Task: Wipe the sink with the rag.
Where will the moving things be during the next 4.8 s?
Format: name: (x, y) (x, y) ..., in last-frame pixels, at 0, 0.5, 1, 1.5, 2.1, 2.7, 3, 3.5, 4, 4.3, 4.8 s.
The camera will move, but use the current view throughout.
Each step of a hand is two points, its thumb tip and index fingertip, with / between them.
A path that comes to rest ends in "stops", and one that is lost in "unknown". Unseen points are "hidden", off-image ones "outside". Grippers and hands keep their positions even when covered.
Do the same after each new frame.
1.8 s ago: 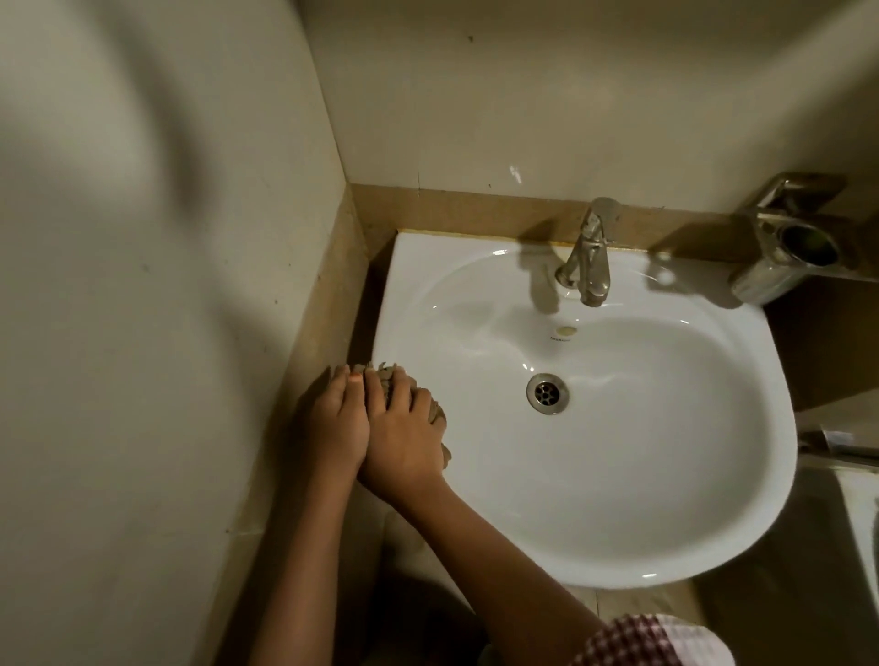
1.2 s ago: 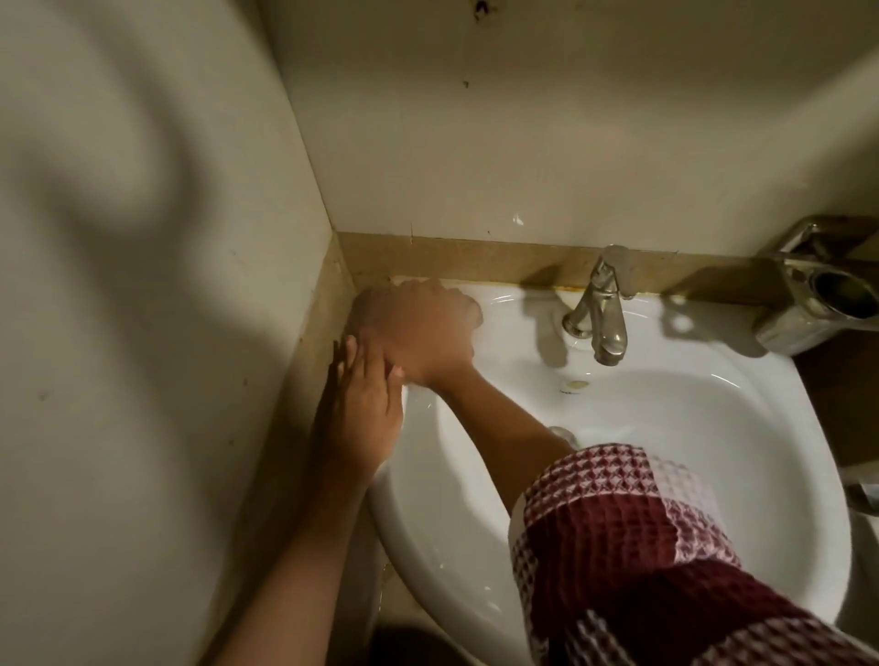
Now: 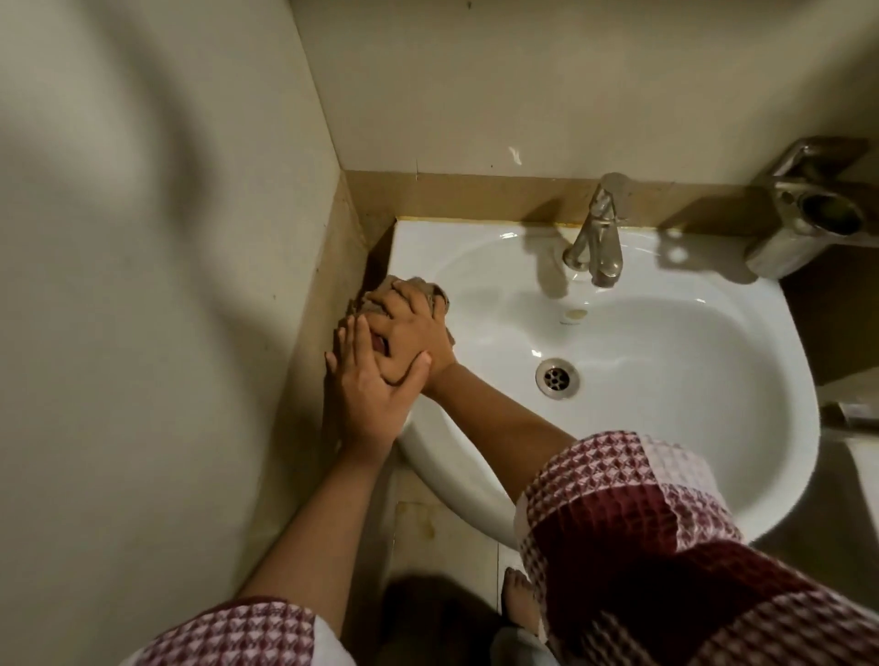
brown and maroon rag: (405, 310) (487, 510) (498, 499) (695, 536) (590, 523) (791, 451) (730, 458) (505, 400) (639, 372) (734, 367) (744, 326)
left hand: (425, 355)/(361, 321) (538, 581)/(471, 479) (464, 509)/(439, 457) (601, 534)/(554, 491) (550, 525)/(521, 469) (669, 513)/(640, 474) (605, 505)/(564, 465) (481, 404)/(462, 365) (528, 388)/(520, 343) (579, 391)/(571, 341) (640, 371)/(626, 325)
right hand: (359, 339)/(356, 314) (478, 550)/(461, 462) (454, 537)/(461, 465) (675, 585)/(653, 498) (554, 519)/(533, 505) (744, 479)/(741, 455) (687, 492)/(694, 482) (472, 430)/(466, 368) (589, 378)/(642, 333) (690, 378)/(730, 329) (700, 325)/(741, 290)

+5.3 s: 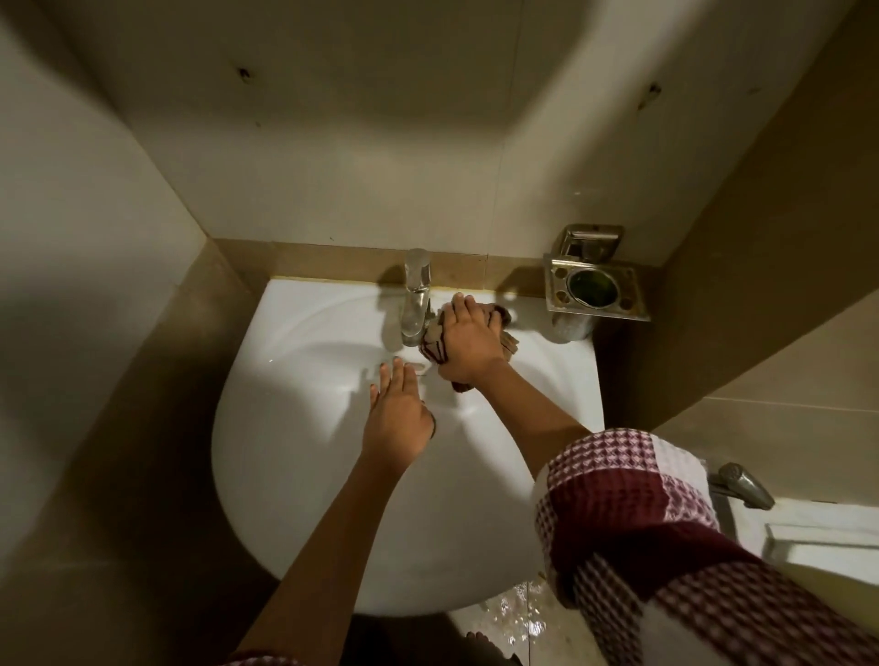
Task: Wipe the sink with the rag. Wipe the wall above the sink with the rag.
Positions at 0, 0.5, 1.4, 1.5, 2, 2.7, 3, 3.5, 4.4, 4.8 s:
brown and maroon rag: (464, 341) (418, 377) (191, 39) (179, 18) outside outside outside (681, 104) outside (301, 102)
left hand: (410, 400)/(399, 357) (315, 339)/(298, 296) (152, 142)/(64, 51) (138, 111)/(31, 9) (203, 54)/outside (382, 62)/outside (558, 35)/outside (523, 152)/(479, 54) (277, 96)/outside (197, 139)/(81, 55)
right hand: (443, 366)/(449, 303) (422, 390)/(426, 382) (160, 125)/(117, 1) (164, 97)/outside (162, 20)/outside (329, 0)/outside outside (608, 123)/(706, 26) (312, 56)/outside (278, 142)/(227, 52)

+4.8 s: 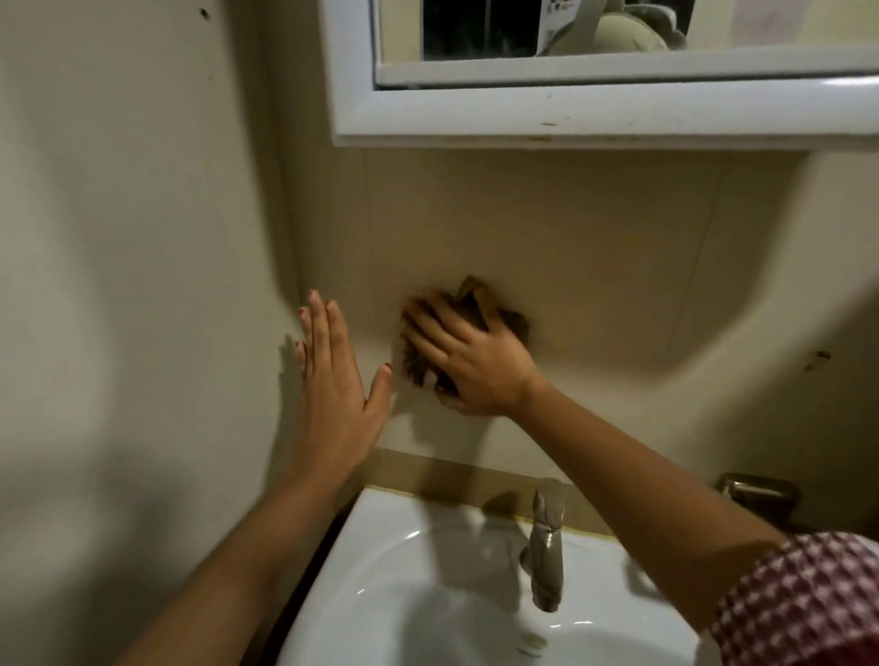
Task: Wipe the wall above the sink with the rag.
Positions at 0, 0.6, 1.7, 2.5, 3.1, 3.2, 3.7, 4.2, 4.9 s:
brown and maroon rag: (463, 334) (384, 357) (475, 351) (490, 463) (610, 432) (612, 465) (634, 448) (695, 435) (807, 368)
left hand: (386, 356)/(325, 291) (327, 354)/(280, 304) (414, 412)/(369, 363) (427, 427)/(382, 377) (567, 415)/(511, 358) (567, 417)/(514, 360) (604, 431)/(551, 370) (660, 429)/(612, 353) (724, 380)/(682, 294)
right hand: (433, 362)/(415, 296) (369, 385)/(341, 337) (449, 403)/(422, 340) (510, 459)/(471, 450) (579, 469)/(576, 392) (591, 510)/(573, 431) (606, 484)/(573, 424) (670, 478)/(638, 408) (747, 406)/(788, 313)

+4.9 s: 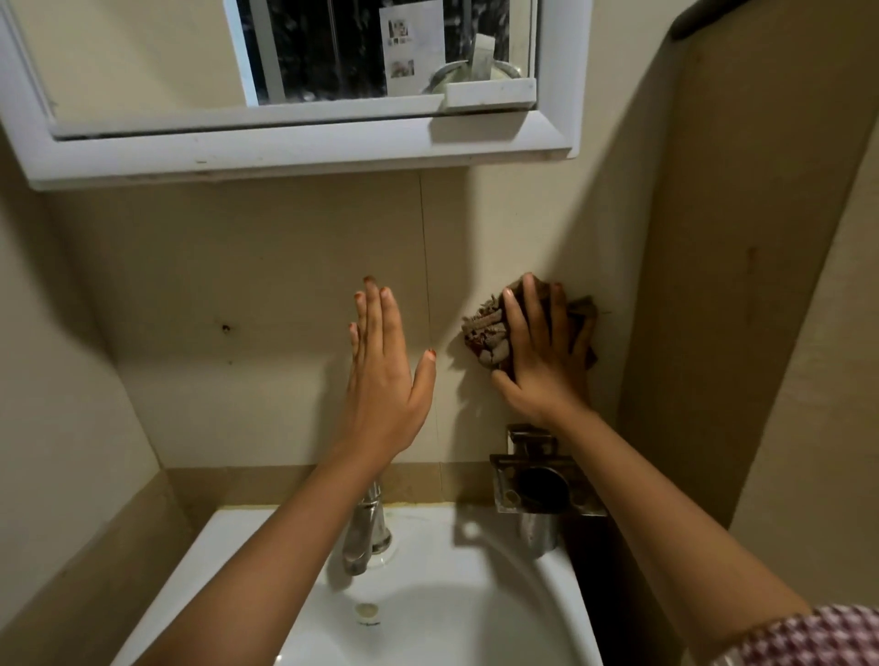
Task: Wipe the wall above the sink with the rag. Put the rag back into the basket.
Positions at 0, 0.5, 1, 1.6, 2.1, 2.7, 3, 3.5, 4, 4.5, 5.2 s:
brown and maroon rag: (523, 330) (490, 253) (316, 242) (173, 328) (313, 410) (483, 369) (518, 364) hidden hidden hidden outside
left hand: (430, 346)/(379, 284) (351, 315)/(299, 248) (201, 315)/(133, 258) (132, 365)/(71, 314) (235, 429)/(196, 378) (380, 421)/(329, 373) (497, 357)/(503, 368) unknown
right hand: (491, 366)/(505, 289) (437, 297)/(463, 211) (270, 289)/(274, 198) (142, 383)/(111, 331) (309, 440)/(254, 411) (468, 397)/(455, 333) (518, 357)/(513, 297) unknown

